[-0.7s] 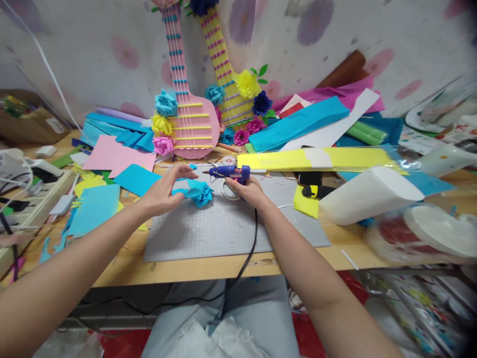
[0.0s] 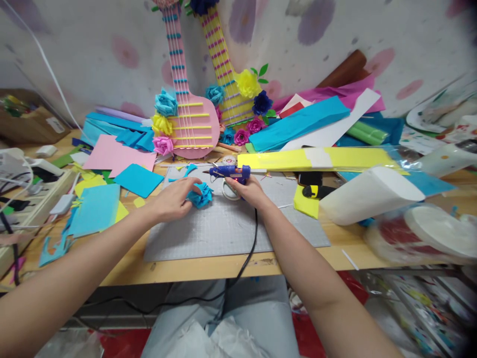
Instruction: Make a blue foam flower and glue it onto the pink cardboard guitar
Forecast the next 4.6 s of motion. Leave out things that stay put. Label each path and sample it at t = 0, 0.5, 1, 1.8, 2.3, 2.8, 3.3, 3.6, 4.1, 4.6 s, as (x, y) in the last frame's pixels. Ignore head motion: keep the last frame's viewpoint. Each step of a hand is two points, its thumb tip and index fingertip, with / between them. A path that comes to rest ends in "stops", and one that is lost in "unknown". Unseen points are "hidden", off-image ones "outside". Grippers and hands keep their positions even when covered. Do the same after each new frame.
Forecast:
blue hot glue gun: (232, 172) (232, 172) (234, 171) (242, 165) (244, 163) (242, 164) (242, 165) (239, 166) (226, 180) (227, 178)
blue foam petal: hidden hidden hidden hidden (176, 194) (178, 192) (176, 188) (168, 176) (189, 182) (189, 182)
left hand: (186, 201)/(203, 186) (186, 200)/(204, 191) (184, 202)/(202, 192) (176, 192)/(191, 174) (176, 176)/(177, 163) (179, 194)/(171, 191) (173, 190)/(168, 190) (169, 180)/(163, 177) (192, 183)/(188, 184) (193, 183)/(188, 184)
right hand: (226, 179)/(229, 184) (226, 178)/(229, 183) (227, 177)/(229, 183) (234, 169)/(236, 181) (237, 166)/(239, 180) (236, 169)/(237, 180) (236, 168)/(237, 180) (232, 171)/(235, 182) (221, 188)/(220, 184) (221, 187)/(220, 182)

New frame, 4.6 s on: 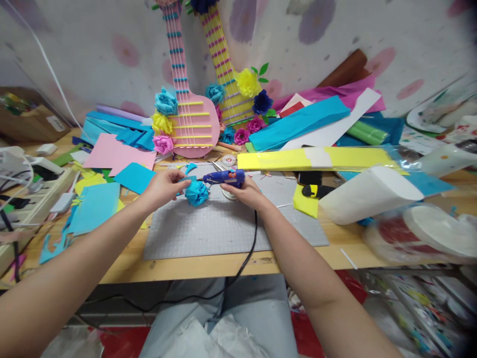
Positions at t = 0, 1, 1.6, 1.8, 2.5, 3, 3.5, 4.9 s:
blue hot glue gun: (227, 177) (237, 166) stops
left hand: (193, 182)/(188, 183) (186, 177)/(184, 177) (191, 184)/(193, 186) (190, 185)/(194, 188) (170, 190)/(190, 175) (174, 196)/(199, 183) stops
right hand: (221, 185)/(220, 181) (229, 173)/(229, 179) stops

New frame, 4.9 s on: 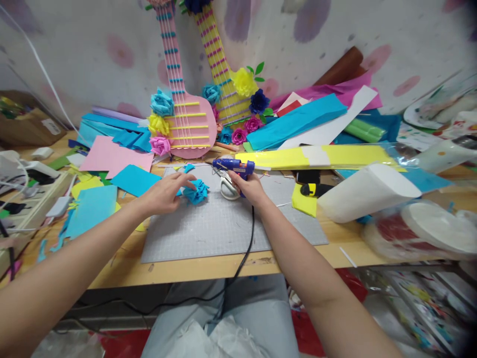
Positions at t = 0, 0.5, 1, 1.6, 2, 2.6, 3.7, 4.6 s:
blue hot glue gun: (236, 165) (237, 165) (237, 164) (239, 163) (229, 172) (241, 165) stops
left hand: (175, 196)/(198, 183) (169, 188)/(186, 170) (187, 185)/(173, 167) (183, 183)/(177, 167) (191, 163)/(189, 168) (185, 178)/(185, 173) (196, 186)/(187, 180) (174, 192)/(167, 190)
right hand: (228, 171)/(231, 180) (229, 171)/(231, 179) (230, 170)/(233, 181) (231, 168)/(234, 181) (227, 169)/(224, 180) (239, 160)/(235, 171) stops

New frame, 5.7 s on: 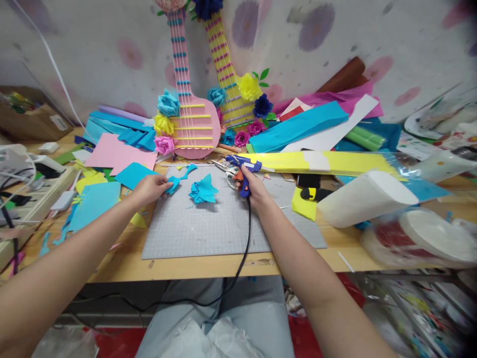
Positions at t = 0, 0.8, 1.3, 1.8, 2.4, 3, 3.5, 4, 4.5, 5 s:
blue hot glue gun: (244, 166) (246, 163) (248, 162) (251, 162) (249, 162) (249, 161) (230, 177) (229, 176) (229, 175) (238, 168)
blue foam petal: (174, 183) (194, 170) (226, 177) (229, 175) (228, 177) (206, 172) (194, 173) (195, 177) stops
left hand: (173, 185)/(170, 189) (198, 171)/(193, 172) (234, 177)/(227, 178) (181, 178)/(178, 175) (198, 180)/(193, 171) (208, 171)/(205, 173) (195, 175)/(193, 180) (198, 178)/(195, 181) (202, 180)/(198, 183) (196, 180)/(196, 181)
right hand: (241, 163)/(236, 174) (232, 174)/(236, 170) (231, 178)/(237, 169) (234, 176)/(241, 169) (232, 177)/(239, 171) (237, 168)/(239, 172) (223, 184)/(227, 190) (222, 185)/(223, 184) (223, 183)/(224, 185) (229, 174)/(234, 185)

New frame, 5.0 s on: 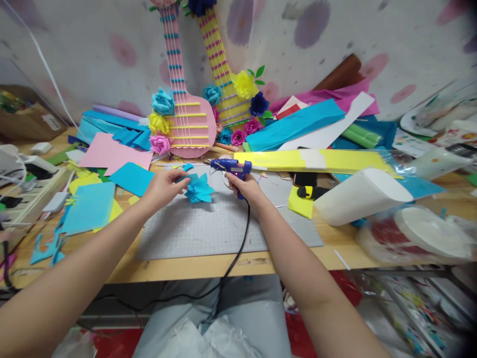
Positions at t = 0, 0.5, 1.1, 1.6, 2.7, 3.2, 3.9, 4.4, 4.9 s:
blue foam petal: (192, 179) (189, 194) (193, 196) (188, 200) stops
left hand: (191, 180)/(191, 180) (185, 194)/(187, 194) (191, 195)/(190, 199) (185, 205)/(192, 186) (175, 203)/(192, 185) (175, 203)/(192, 187) (170, 197)/(183, 178) (167, 189)/(162, 186) (169, 187)/(162, 191)
right hand: (225, 174)/(230, 184) (227, 171)/(231, 179) (228, 170)/(232, 181) (228, 170)/(232, 181) (228, 170)/(231, 180) (228, 171)/(231, 180) (228, 170)/(231, 179) (233, 166)/(235, 176) (233, 166)/(235, 176)

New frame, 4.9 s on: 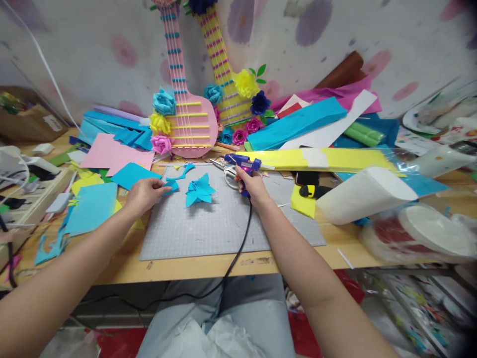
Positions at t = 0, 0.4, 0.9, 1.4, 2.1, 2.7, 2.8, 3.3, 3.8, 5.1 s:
blue hot glue gun: (244, 164) (243, 164) (243, 164) (242, 164) (242, 163) (237, 165) (233, 170) (226, 177) stops
blue foam petal: (171, 185) (165, 180) (164, 179) (160, 177) (157, 175) (171, 176) (177, 176) (189, 177) (190, 179) (194, 181)
left hand: (171, 187)/(164, 191) (167, 183)/(160, 195) (165, 180)/(161, 185) (161, 176)/(152, 188) (156, 174)/(158, 178) (179, 176)/(176, 181) (186, 177)/(182, 181) (196, 176)/(192, 183) (194, 181)/(193, 184) (199, 181)/(196, 186)
right hand: (235, 166)/(237, 176) (235, 166)/(237, 176) (235, 167)/(237, 176) (234, 167)/(236, 176) (234, 167)/(236, 176) (230, 172)/(232, 182) (227, 177)/(230, 186) (220, 186)/(222, 190) (220, 185)/(221, 187) (220, 184)/(221, 186)

